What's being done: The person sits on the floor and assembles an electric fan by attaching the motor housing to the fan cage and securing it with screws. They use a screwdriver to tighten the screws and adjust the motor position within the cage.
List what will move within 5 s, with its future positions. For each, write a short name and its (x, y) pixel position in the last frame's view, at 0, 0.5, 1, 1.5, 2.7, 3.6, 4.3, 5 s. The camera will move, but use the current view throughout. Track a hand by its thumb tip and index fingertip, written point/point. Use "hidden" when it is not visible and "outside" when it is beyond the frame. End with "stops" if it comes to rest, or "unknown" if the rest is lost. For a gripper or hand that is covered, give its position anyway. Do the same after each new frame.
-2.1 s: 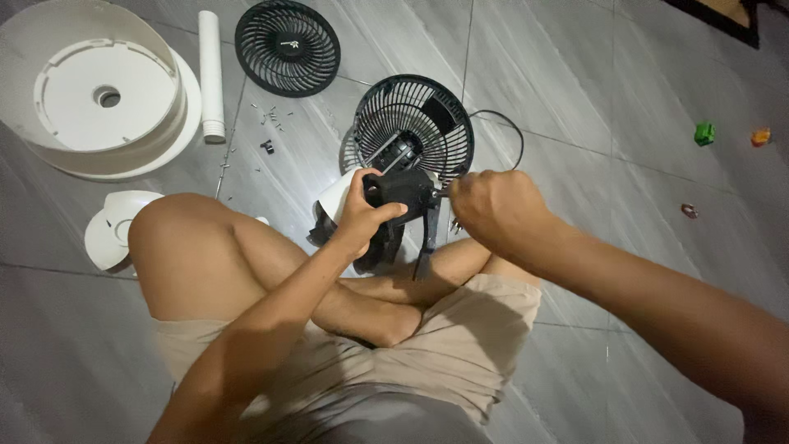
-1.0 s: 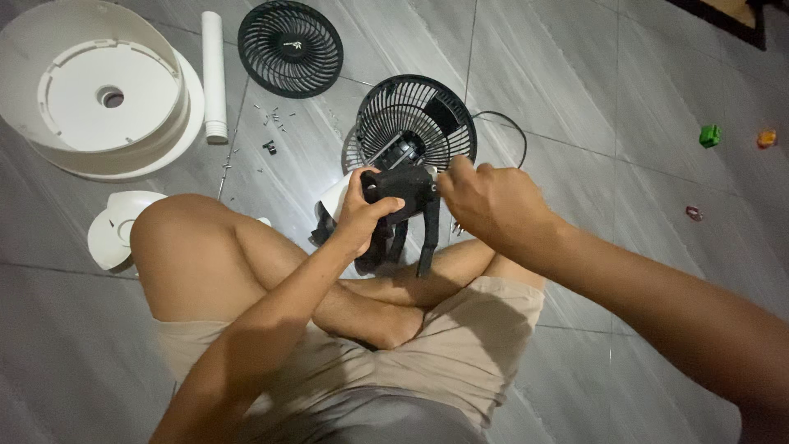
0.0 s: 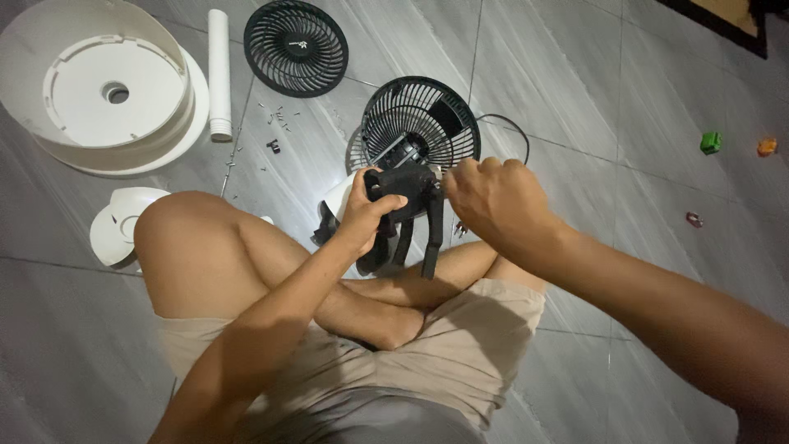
black fan motor housing: (404, 190) (404, 188) (405, 189) (402, 188) (389, 200) (407, 187) stops
screwdriver: hidden (446, 195) (440, 200) (469, 161) (283, 129) (335, 84) (429, 187) (435, 183)
black plastic bracket arm: (434, 234) (434, 235) (433, 238) (432, 236) (446, 254) (443, 225) (439, 237) (437, 236)
right hand: (469, 195)/(471, 189) (455, 198)/(439, 177) (447, 199)/(438, 187) (447, 177)/(440, 178) (297, 136)/(296, 131) (326, 92)/(328, 83) (422, 189)/(434, 173) (425, 189)/(437, 177)

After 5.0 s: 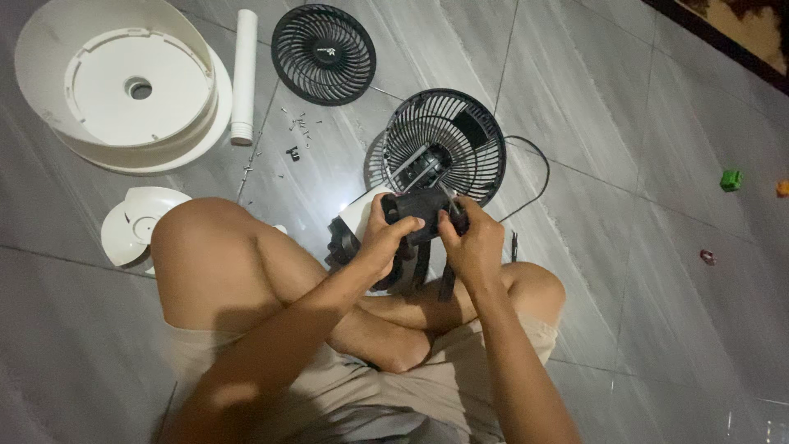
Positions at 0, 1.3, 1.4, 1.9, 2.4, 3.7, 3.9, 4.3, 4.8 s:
black fan motor housing: (419, 211) (419, 210) (417, 209) (409, 208) (406, 211) (405, 218) (406, 220) (413, 224) (425, 227)
screwdriver: (452, 208) (479, 209) (478, 209) (490, 226) (488, 240) (471, 234) (488, 241) (467, 232) (471, 237)
black plastic bracket arm: (450, 261) (446, 253) (445, 253) (453, 261) (446, 257) (428, 249) (439, 251) hidden hidden
left hand: (419, 222)/(402, 201) (416, 217)/(400, 197) (416, 217)/(400, 196) (406, 216)/(391, 191) (401, 216)/(393, 191) (398, 221)/(401, 196) (398, 220)/(406, 198) (395, 219)/(418, 212) (409, 218)/(403, 197)
right hand: (442, 214)/(455, 202) (460, 211)/(454, 204) (463, 211)/(455, 205) (479, 229)/(472, 226) (479, 237)/(479, 242) (461, 234)/(456, 237) (478, 232)/(473, 232) (451, 235)/(449, 220) (454, 235)/(452, 224)

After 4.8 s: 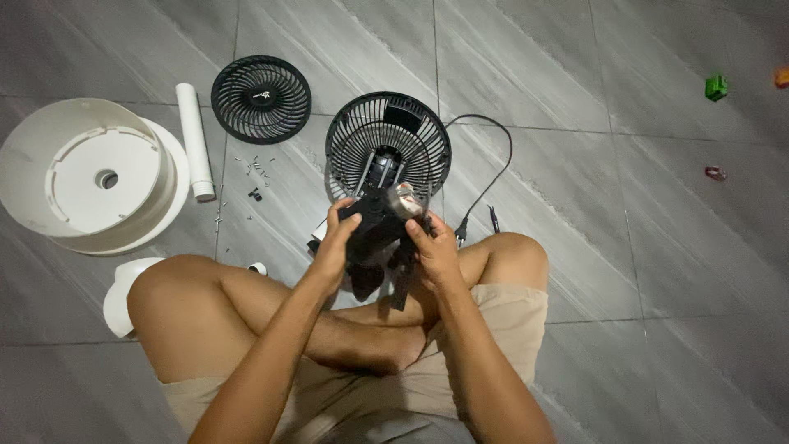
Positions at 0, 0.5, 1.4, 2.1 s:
black fan motor housing: (377, 221) (378, 232) (365, 234) (370, 235)
screwdriver: (425, 217) (423, 211) (402, 232) (375, 225)
left hand: (355, 217)/(351, 200) (381, 242)/(367, 205) (335, 225)/(349, 196) (344, 224)/(353, 194)
right hand: (406, 221)/(404, 211) (402, 214)/(400, 211) (402, 244)/(402, 214) (387, 237)/(375, 221)

